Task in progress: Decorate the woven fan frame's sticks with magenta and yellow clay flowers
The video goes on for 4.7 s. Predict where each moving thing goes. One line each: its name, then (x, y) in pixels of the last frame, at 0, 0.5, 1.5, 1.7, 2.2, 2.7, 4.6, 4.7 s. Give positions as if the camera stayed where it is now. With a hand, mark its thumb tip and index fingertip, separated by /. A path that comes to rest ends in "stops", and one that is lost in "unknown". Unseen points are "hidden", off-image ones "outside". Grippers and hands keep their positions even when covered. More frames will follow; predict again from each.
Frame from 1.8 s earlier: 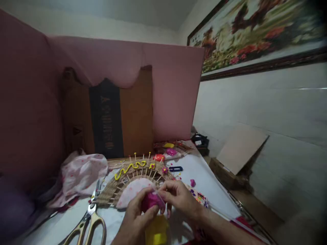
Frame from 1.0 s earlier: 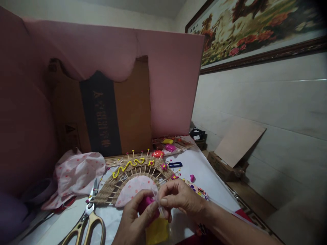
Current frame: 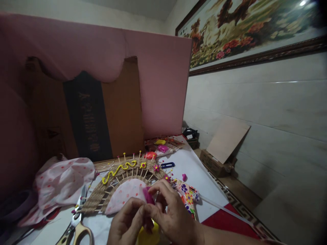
magenta clay in clear plastic bag: (148, 198) (142, 201) (140, 198) (138, 204) (135, 205) (143, 199) (153, 206) (152, 206)
left hand: (149, 210)/(149, 217) (145, 207)/(143, 219) (146, 220)/(147, 228) (146, 215)/(145, 227) (143, 215)/(145, 225) (144, 223)/(144, 237) unknown
right hand: (147, 209)/(149, 201) (148, 208)/(145, 210) (150, 214)/(150, 224) (151, 210)/(153, 223) (152, 216)/(147, 218) (157, 199)/(158, 205) (161, 191)/(163, 194) (161, 191)/(163, 194)

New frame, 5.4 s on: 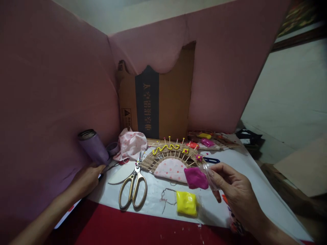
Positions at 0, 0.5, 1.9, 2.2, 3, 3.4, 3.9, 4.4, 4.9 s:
magenta clay in clear plastic bag: (197, 178) (194, 181) (193, 171) (196, 179) (189, 176) (190, 174) (191, 175) (192, 177) (189, 178)
left hand: (96, 173)/(108, 169) (181, 182)/(187, 162) (187, 172)/(186, 170) (193, 170)/(194, 175) (190, 168)/(190, 173) (188, 165)/(188, 171) (189, 166)/(191, 172) (191, 169)/(192, 172) (195, 174)/(193, 175)
right hand: (209, 170)/(208, 174) (206, 174)/(206, 179) (202, 176)/(199, 176) (203, 172)/(204, 176) (194, 181)/(192, 180) (197, 175)/(193, 173) (200, 172)/(194, 172) (195, 178)/(193, 176) (197, 181)/(198, 182)

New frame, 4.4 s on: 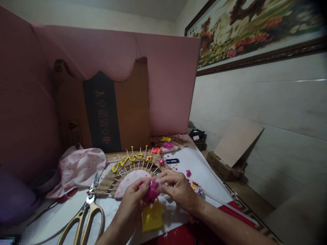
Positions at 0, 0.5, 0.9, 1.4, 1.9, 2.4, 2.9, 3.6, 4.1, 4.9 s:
magenta clay in clear plastic bag: (152, 189) (150, 191) (151, 195) (151, 195) (150, 196) (147, 197) (146, 198) (146, 209) (139, 212) (139, 212)
small pinch of magenta clay: hidden hidden hidden hidden hidden hidden (164, 174) (166, 165) (157, 183) (159, 191)
left hand: (152, 181)/(155, 183) (157, 184)/(156, 186) (153, 184)/(152, 190) (154, 185)/(152, 190) (160, 193)/(154, 190) (158, 194)/(153, 188) (158, 194)/(151, 189) (148, 197)/(146, 201) (148, 183)/(148, 187) (160, 190)/(162, 192)
right hand: (158, 188)/(155, 187) (159, 191)/(160, 192) (158, 195)/(153, 186) (159, 191)/(156, 191) (162, 193)/(155, 191) (157, 196)/(154, 195) (166, 177)/(165, 179) (168, 167)/(163, 166) (158, 183)/(157, 184) (160, 193)/(156, 170)

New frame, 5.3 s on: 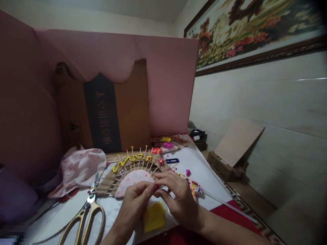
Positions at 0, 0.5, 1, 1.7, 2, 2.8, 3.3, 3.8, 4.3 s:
small pinch of magenta clay: (156, 186) (156, 190) (160, 177) (159, 177) (158, 180) (163, 168) (158, 150) (143, 151) (143, 153)
left hand: (157, 185)/(159, 192) (159, 187)/(156, 194) (142, 176)/(144, 182) (148, 180)/(145, 182) (148, 179)/(150, 187) (148, 179)/(146, 182) (146, 173)/(145, 179) (135, 153)/(138, 155) (137, 154)/(140, 155)
right hand: (158, 191)/(155, 185) (160, 192)/(155, 191) (161, 178)/(158, 180) (161, 176)/(157, 178) (160, 179)/(160, 181) (165, 166)/(163, 174) (157, 149)/(160, 151) (144, 154)/(144, 152) (144, 155)/(143, 153)

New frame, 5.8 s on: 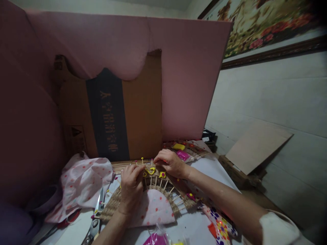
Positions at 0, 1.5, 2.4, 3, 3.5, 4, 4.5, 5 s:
small pinch of magenta clay: (154, 163) (155, 166) (151, 170) (152, 170) hidden hidden hidden hidden
left hand: (142, 171)/(146, 169) (142, 169)/(145, 165) (150, 173)/(153, 170) (151, 173)/(153, 170) (152, 175)/(154, 176) (151, 175)/(152, 181) (149, 171)/(152, 170) (150, 171)/(153, 170)
right hand: (157, 164)/(155, 166) (160, 164)/(157, 167) (156, 170)/(154, 172) (156, 170)/(154, 172) (155, 175)/(155, 175) (159, 166)/(161, 166) (165, 161)/(161, 162) (166, 166)/(164, 164)

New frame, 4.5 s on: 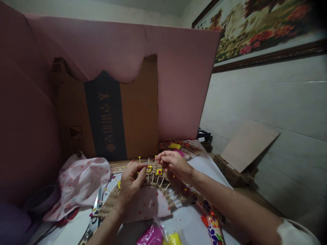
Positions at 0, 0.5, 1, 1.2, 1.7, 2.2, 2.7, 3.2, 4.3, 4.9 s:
left hand: (146, 168)/(149, 168) (147, 168)/(150, 167) (148, 169)/(150, 167) (152, 171)/(150, 174) (156, 171)/(157, 169) (145, 164)/(145, 172) (139, 162)/(140, 160) (129, 166)/(133, 158) (142, 168)/(145, 167) (146, 170)/(151, 170)
right hand: (161, 158)/(157, 160) (162, 163)/(160, 161) (158, 165)/(152, 166) (151, 172)/(149, 169) (162, 162)/(163, 163) (162, 159)/(165, 164) (160, 153)/(162, 163) (155, 162)/(156, 163) (153, 166)/(151, 168) (154, 166)/(152, 168)

